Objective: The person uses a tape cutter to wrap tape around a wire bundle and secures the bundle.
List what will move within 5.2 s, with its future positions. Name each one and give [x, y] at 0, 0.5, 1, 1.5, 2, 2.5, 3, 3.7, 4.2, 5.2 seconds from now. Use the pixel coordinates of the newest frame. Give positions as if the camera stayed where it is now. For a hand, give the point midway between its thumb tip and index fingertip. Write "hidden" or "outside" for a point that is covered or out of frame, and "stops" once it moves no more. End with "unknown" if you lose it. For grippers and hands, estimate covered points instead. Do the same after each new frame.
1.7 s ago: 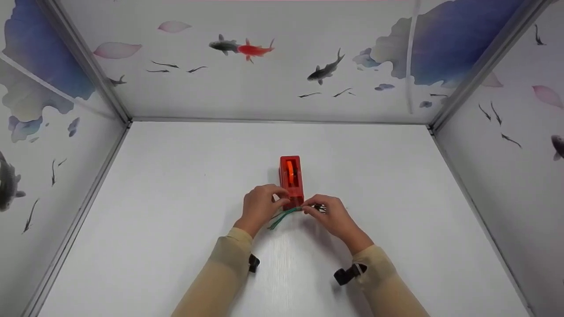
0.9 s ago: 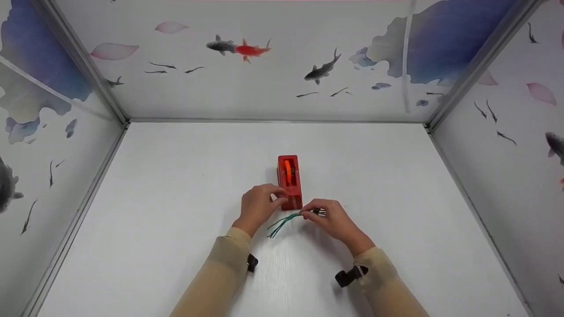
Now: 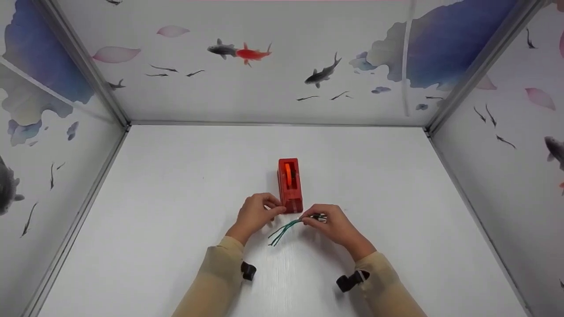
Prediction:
left hand: [289, 207] [294, 221] [295, 222] [294, 220] [295, 217] [295, 211] stops

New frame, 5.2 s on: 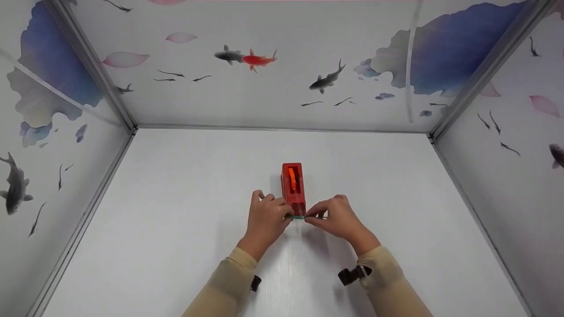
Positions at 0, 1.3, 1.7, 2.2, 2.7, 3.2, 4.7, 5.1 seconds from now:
left hand: [298, 214] [298, 218] [298, 216] [297, 213] [300, 213] [299, 214] [299, 201] [298, 201]

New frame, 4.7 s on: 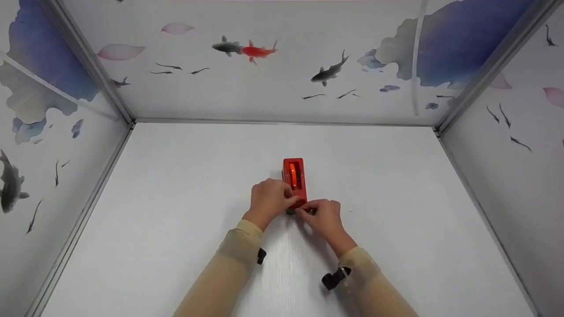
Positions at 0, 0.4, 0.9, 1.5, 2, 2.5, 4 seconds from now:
left hand: [300, 198] [299, 198] [297, 214] stops

